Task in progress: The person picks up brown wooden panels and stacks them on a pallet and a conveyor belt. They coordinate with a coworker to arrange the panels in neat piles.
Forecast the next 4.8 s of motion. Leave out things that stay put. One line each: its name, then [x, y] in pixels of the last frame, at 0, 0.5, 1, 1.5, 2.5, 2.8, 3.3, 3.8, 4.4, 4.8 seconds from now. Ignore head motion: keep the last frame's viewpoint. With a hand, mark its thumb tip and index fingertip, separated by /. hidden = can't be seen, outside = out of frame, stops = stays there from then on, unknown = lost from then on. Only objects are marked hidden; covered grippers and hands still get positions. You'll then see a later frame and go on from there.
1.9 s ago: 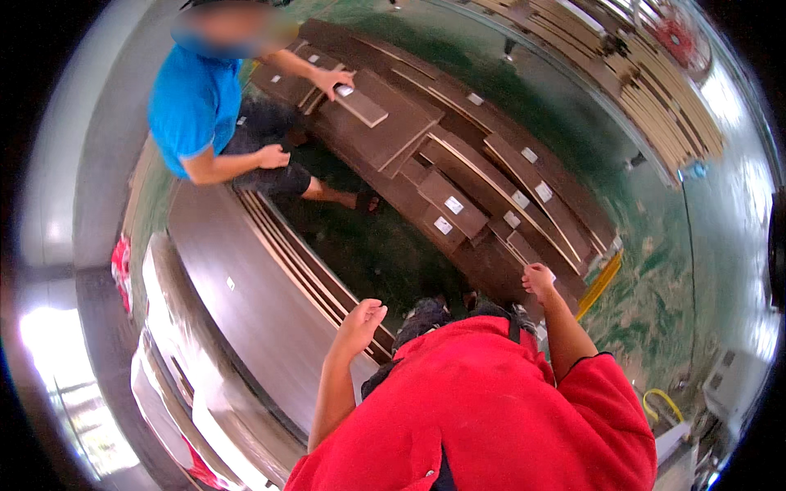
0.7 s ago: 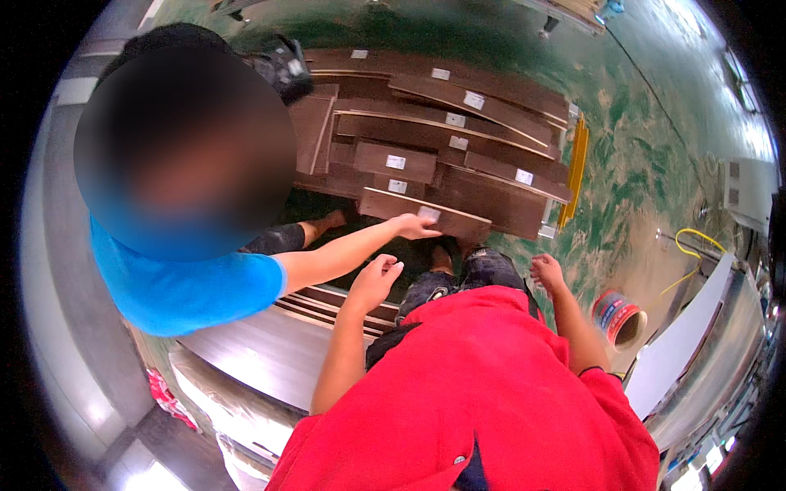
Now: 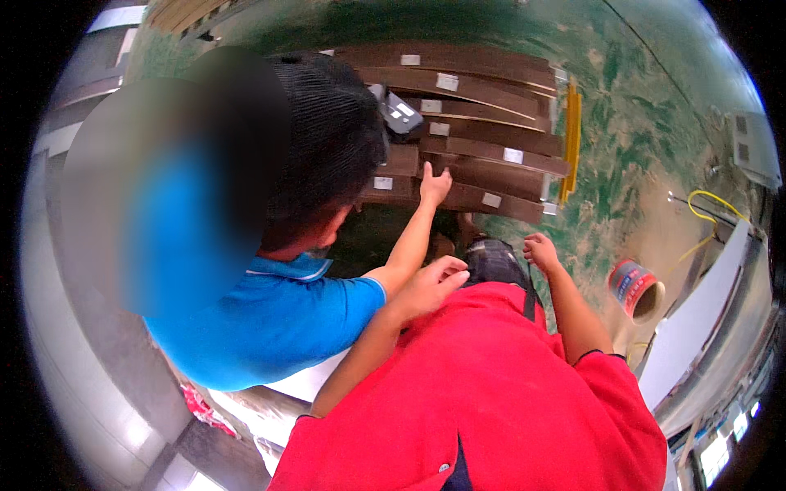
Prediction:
narrow brown labeled board: [488, 200] [488, 200] [488, 200] [484, 200] [476, 178] [467, 172] hidden hidden hidden hidden
left hand: [464, 276]/[465, 268] [434, 219]/[422, 214] [407, 197]/[395, 197] [444, 214]/[440, 214] [310, 179]/[309, 187] [302, 192]/[299, 201] [292, 170]/[285, 173] [340, 198]/[342, 200] [343, 229]/[349, 231] [351, 232]/[358, 235]
right hand: [525, 241]/[523, 239] [431, 175]/[426, 173] [459, 188]/[459, 191] [495, 198]/[494, 203] [474, 190]/[474, 186] [458, 178]/[457, 176] [350, 143]/[349, 142] [322, 142]/[327, 141] [304, 147]/[309, 132] [302, 142]/[309, 124]

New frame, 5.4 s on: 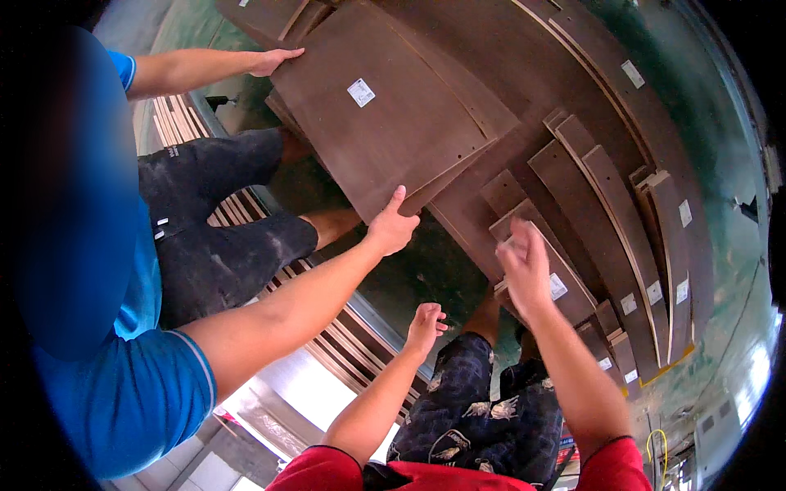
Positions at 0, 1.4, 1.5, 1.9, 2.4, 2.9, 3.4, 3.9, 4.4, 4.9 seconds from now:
large brown labeled panel: [372, 104] [372, 104] [372, 104] [372, 104] [340, 286] [447, 440] [441, 483] outside outside outside
stack of large brown panels: [391, 110] [391, 110] [391, 110] [391, 110] [349, 307] [456, 455] outside outside outside outside
left hand: [436, 306]/[438, 307] [427, 331]/[431, 332] [394, 348]/[406, 338] [326, 337]/[347, 315] [307, 391]/[327, 372] [367, 480]/[381, 458] outside outside outside outside
right hand: [501, 247]/[513, 226] [560, 324]/[557, 315] [573, 278]/[571, 261] [438, 144]/[470, 134] [483, 256]/[476, 232] [578, 482]/[581, 460] outside outside outside outside

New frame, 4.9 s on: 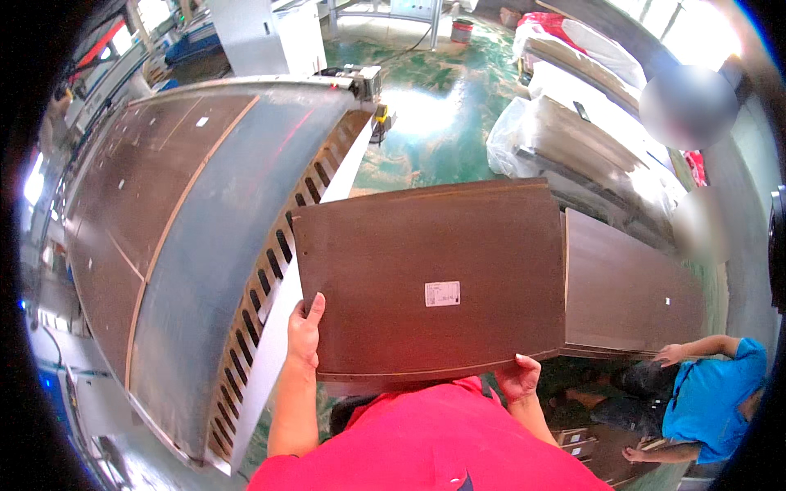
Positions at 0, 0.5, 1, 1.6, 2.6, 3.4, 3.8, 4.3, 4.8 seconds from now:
large brown labeled panel: [436, 285] [451, 214] [506, 221] [508, 235] [474, 170] [465, 82] [504, 90] [543, 103] [587, 127]
stack of large brown panels: [436, 293] [444, 220] [502, 223] [505, 234] [471, 164] [467, 79] [504, 85] [545, 97] [591, 121]
left hand: [320, 295]/[323, 295] [369, 158]/[369, 170] [469, 135]/[463, 150] [519, 144]/[511, 152] [423, 108]/[423, 115] [427, 50]/[425, 59] [477, 54]/[478, 63] [534, 64]/[531, 71] [582, 91]/[578, 96]
right hand: [519, 359]/[510, 340] [500, 300]/[500, 294] [505, 289]/[512, 286] [462, 258]/[465, 260] [480, 188]/[491, 188] [496, 91]/[496, 90] [520, 89]/[522, 92] [548, 100]/[550, 105] [595, 122]/[597, 129]

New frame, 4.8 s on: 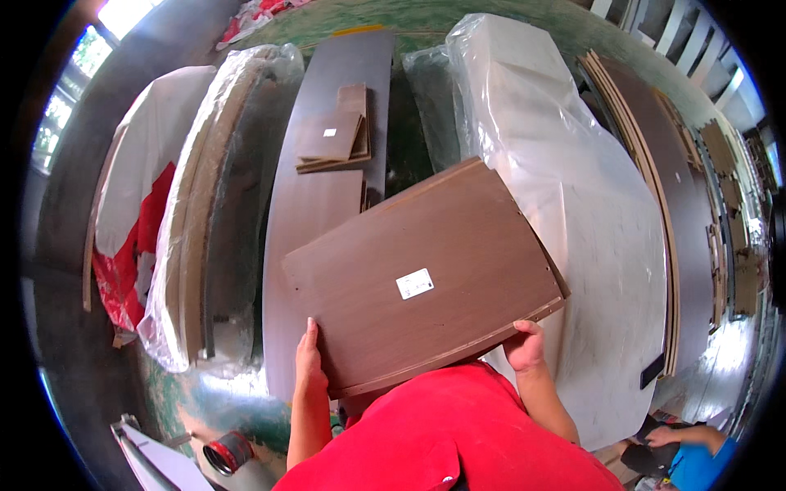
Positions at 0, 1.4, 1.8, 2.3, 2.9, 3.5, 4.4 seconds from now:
large brown labeled panel: [418, 282] [396, 26] [370, 28] [342, 50] [342, 63] [337, 62] [386, 58]
stack of large brown panels: [422, 286] [402, 32] [376, 32] [347, 52] [345, 65] [338, 62] [338, 62]
left hand: [310, 321]/[325, 324] [358, 50]/[368, 57] [348, 57]/[357, 61] [331, 73]/[339, 79] [339, 82]/[339, 95] [334, 73]/[331, 84] [400, 68]/[398, 78]
right hand: [519, 326]/[511, 303] [443, 17]/[441, 19] [402, 12]/[401, 12] [365, 32]/[363, 34] [356, 42]/[357, 40] [343, 43]/[344, 40] [391, 38]/[391, 37]

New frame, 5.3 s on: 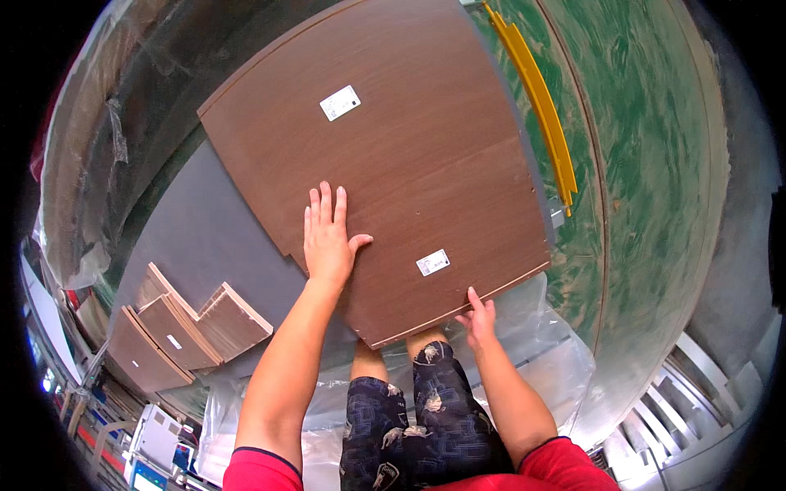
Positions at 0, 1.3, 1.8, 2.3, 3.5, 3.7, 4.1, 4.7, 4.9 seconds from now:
large brown labeled panel: [427, 252] [450, 241] stops
stack of small square brown panels: [176, 336] [176, 336] [176, 336] [176, 336] [183, 331] [185, 322] [161, 275] [172, 240] [172, 245]
left hand: [368, 239]/[340, 189] [345, 381]/[337, 370] [343, 466]/[346, 449] [340, 476]/[346, 468] [179, 347]/[186, 348] [187, 346]/[199, 347] [169, 298]/[181, 298] [170, 301]/[171, 293] [171, 331]/[170, 336]
right hand: [471, 290]/[474, 292] [484, 365]/[486, 364] [475, 367]/[477, 360] [315, 378]/[320, 363] [189, 322]/[199, 296] [189, 300]/[200, 271] [190, 203]/[212, 172] [205, 186]/[224, 152] [246, 236]/[258, 211]

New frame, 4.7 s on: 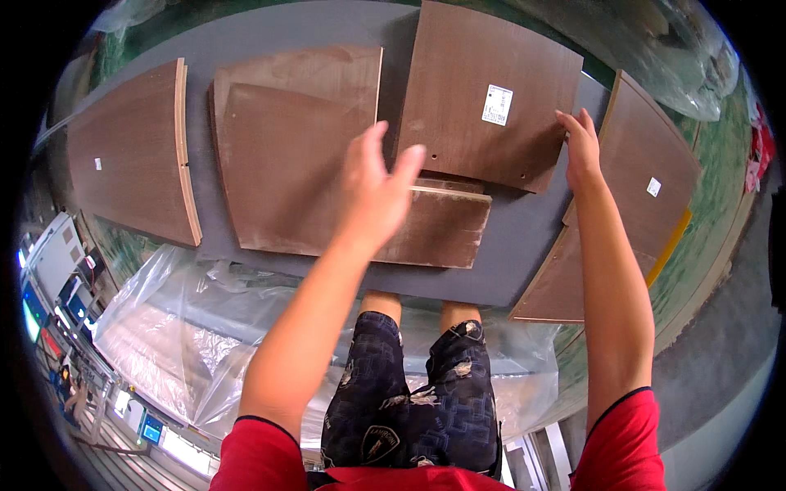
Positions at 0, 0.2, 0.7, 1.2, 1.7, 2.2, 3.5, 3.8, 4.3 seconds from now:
stack of L-shaped brown panels: [325, 172] [325, 172] [319, 167] [311, 184] [363, 235] [545, 229] [567, 193] [583, 150] [577, 151]
left hand: [405, 149]/[367, 127] [257, 165]/[230, 167] [227, 166]/[218, 180] [208, 185]/[212, 195] [234, 267]/[231, 258] [502, 239]/[483, 230] [551, 196]/[526, 182] [576, 126]/[547, 122] [575, 134]/[535, 117]
right hand: [558, 111]/[573, 105] [542, 180]/[557, 172] [454, 214]/[482, 204] [455, 232]/[479, 231] [548, 320]/[551, 316] [649, 299]/[638, 299] [661, 256]/[651, 256] [677, 215]/[667, 218] [667, 208]/[662, 211]

